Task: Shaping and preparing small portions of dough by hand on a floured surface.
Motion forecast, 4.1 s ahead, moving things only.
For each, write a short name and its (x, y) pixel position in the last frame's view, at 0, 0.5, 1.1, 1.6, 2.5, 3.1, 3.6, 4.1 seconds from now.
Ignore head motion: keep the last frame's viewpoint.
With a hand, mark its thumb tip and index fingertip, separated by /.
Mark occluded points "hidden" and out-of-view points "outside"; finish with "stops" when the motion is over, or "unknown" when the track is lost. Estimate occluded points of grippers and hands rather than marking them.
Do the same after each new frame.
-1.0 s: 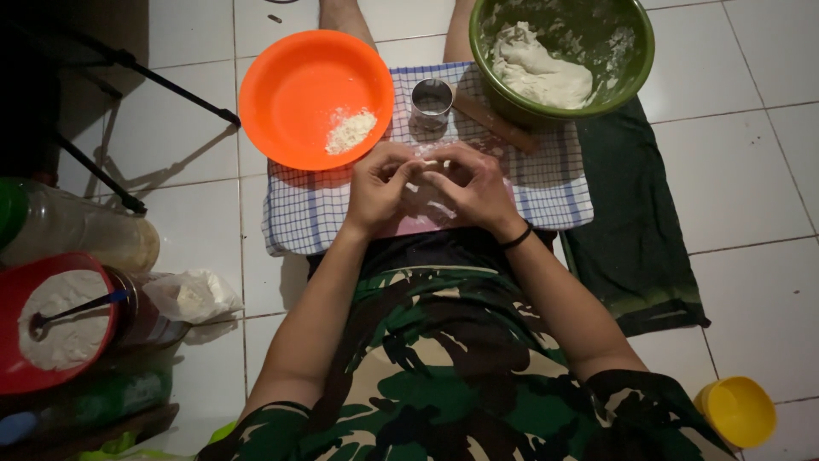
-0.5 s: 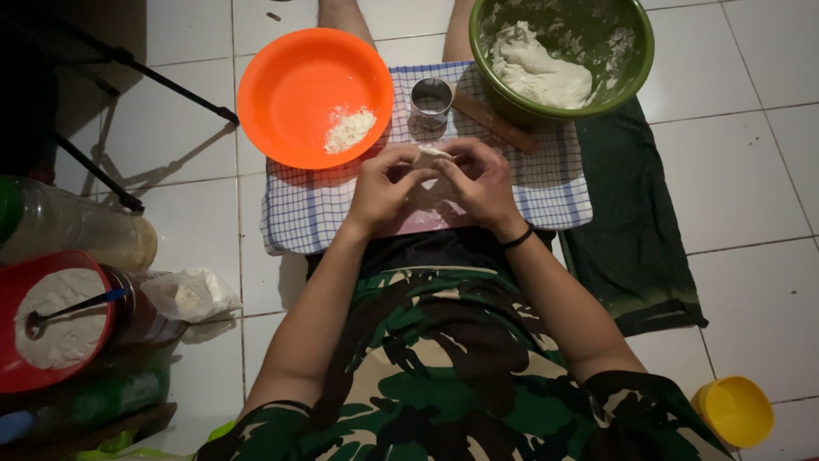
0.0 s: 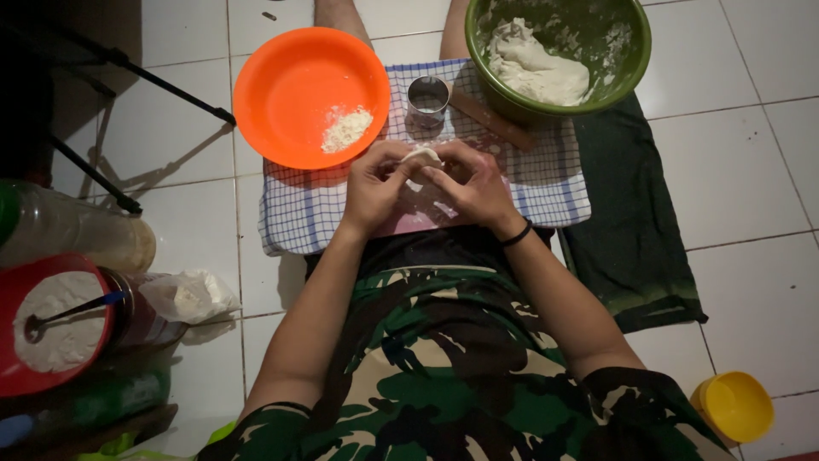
left hand: (421, 162)/(417, 158) (423, 162)/(420, 151) (429, 168)/(419, 129) (426, 168)/(421, 139) (430, 171)/(420, 145) (421, 164)/(418, 153) stops
right hand: (425, 177)/(426, 160) (427, 172)/(426, 155) (432, 165)/(435, 151) (427, 167)/(434, 153) (438, 158)/(436, 147) (436, 177)/(430, 161) stops

